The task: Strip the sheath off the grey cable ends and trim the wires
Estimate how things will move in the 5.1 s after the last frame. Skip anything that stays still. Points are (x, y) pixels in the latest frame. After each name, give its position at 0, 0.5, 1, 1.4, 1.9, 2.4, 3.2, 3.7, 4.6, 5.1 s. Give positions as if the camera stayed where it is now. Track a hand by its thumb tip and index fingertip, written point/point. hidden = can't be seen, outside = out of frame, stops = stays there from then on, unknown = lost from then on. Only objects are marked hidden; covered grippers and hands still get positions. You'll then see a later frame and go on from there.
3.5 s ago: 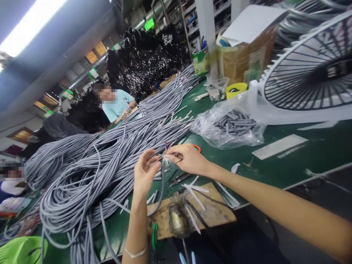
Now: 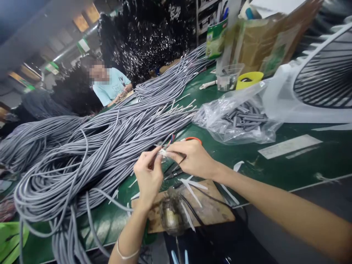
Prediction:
grey cable with coloured inner wires: (160, 158) (157, 160) (149, 184) (149, 180) (143, 189) (145, 197) (156, 195) (158, 185) (161, 190) (159, 192)
black thread snips: (174, 173) (174, 173) (174, 173) (174, 173) (174, 146) (165, 153) (179, 148) (178, 151) (180, 144) (177, 150)
long white paper strip: (164, 153) (164, 156) (158, 150) (162, 141) (164, 141) (169, 138) (219, 178) (227, 217) stops
left hand: (159, 154)/(161, 147) (158, 158)/(162, 158) (151, 151)/(151, 151) (151, 151)/(150, 153) (147, 152)/(150, 160) (153, 156)/(156, 165) (169, 159)/(170, 160) (163, 157)/(162, 157) (175, 163)/(165, 148) (163, 157)/(167, 164)
right hand: (166, 151)/(166, 159) (164, 156)/(172, 162) (162, 158)/(168, 164) (178, 174)/(175, 170) (165, 146)/(168, 145) (159, 158)/(164, 151) (160, 149)/(174, 157) (158, 152)/(172, 161) (163, 145)/(179, 155) (164, 150)/(174, 159)

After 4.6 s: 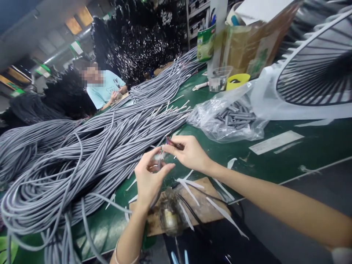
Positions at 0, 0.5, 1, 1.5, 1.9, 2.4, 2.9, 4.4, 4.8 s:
grey cable with coloured inner wires: (159, 191) (157, 193) (153, 187) (163, 186) (161, 188) (160, 190) (145, 189) (137, 207) (139, 205)
black thread snips: (176, 144) (173, 151) (171, 153) (173, 148) (172, 142) (169, 167) stops
orange-handled scissors: (185, 142) (185, 142) (185, 142) (185, 142) (182, 146) (179, 149) (173, 139) (170, 163) (172, 161)
left hand: (172, 163)/(161, 149) (159, 157)/(164, 164) (150, 154)/(150, 154) (166, 157)/(165, 163) (165, 158)/(162, 161) (165, 169)/(157, 152) (144, 156)/(150, 159) (149, 163)/(153, 174) (150, 163)/(151, 176)
right hand: (159, 145)/(176, 155) (160, 151)/(170, 160) (160, 155)/(167, 162) (162, 153)/(168, 159) (164, 149)/(170, 154) (185, 149)/(182, 146) (164, 142)/(168, 140) (165, 160)/(169, 161) (165, 157)/(175, 163)

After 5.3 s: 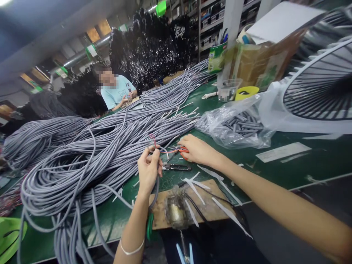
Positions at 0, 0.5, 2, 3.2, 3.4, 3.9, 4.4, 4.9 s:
grey cable with coloured inner wires: (157, 187) (166, 179) (162, 215) outside outside outside outside outside
orange-handled scissors: (180, 150) (192, 160) stops
left hand: (158, 148)/(160, 148) (149, 149)/(155, 152) (178, 189)/(195, 191) outside outside outside outside outside
right hand: (183, 154)/(179, 150) (169, 151)/(169, 159) (195, 124)/(194, 127) outside outside outside outside outside

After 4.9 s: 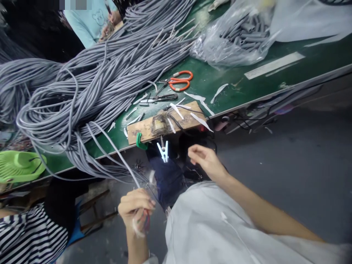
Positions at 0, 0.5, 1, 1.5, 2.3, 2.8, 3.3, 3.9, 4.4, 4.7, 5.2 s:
grey cable with coloured inner wires: (135, 182) (143, 170) (145, 168) (149, 172) (149, 163) (151, 163) (150, 170) (146, 170) (146, 171) (145, 172) (142, 171)
left hand: (155, 208)/(159, 207) (165, 173)/(168, 174) (171, 171)/(176, 171) (178, 190)/(181, 189) (170, 175)/(173, 175) (171, 172)/(175, 174) (177, 188)/(180, 186) (176, 182)/(174, 179) (172, 182)/(173, 180) (170, 184)/(171, 182) (155, 189)/(160, 188)
right hand: (184, 153)/(187, 157) (165, 140)/(158, 152) (162, 140)/(169, 155) (177, 178)/(184, 188) (165, 138)/(166, 153) (166, 141)/(159, 152) (173, 155)/(165, 165) (175, 174)/(171, 174) (178, 170)/(170, 171) (172, 172)/(173, 176) (170, 145)/(170, 149)

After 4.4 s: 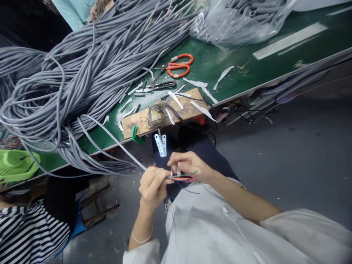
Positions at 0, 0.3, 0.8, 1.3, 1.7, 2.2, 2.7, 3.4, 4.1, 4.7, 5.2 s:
grey cable with coloured inner wires: (142, 167) (141, 168) (137, 168) (141, 161) (144, 161) (141, 166) (135, 167) (143, 165) (143, 159) (145, 160) (143, 174)
left hand: (170, 179)/(172, 176) (168, 181)/(170, 178) (152, 188)/(157, 185) (156, 165)/(161, 165) (163, 163)/(166, 162) (160, 177)/(162, 174) (162, 179)/(165, 181) (165, 182)/(172, 175) (159, 177)/(166, 183) (161, 164)/(174, 165) (163, 192)/(175, 200)
right hand: (177, 165)/(168, 167) (171, 168)/(172, 172) (167, 138)/(168, 142) (165, 134)/(155, 147) (160, 133)/(156, 145) (168, 144)/(172, 159) (169, 177)/(162, 177) (172, 169)/(175, 175) (167, 135)/(166, 146) (160, 136)/(165, 146) (172, 140)/(166, 154)

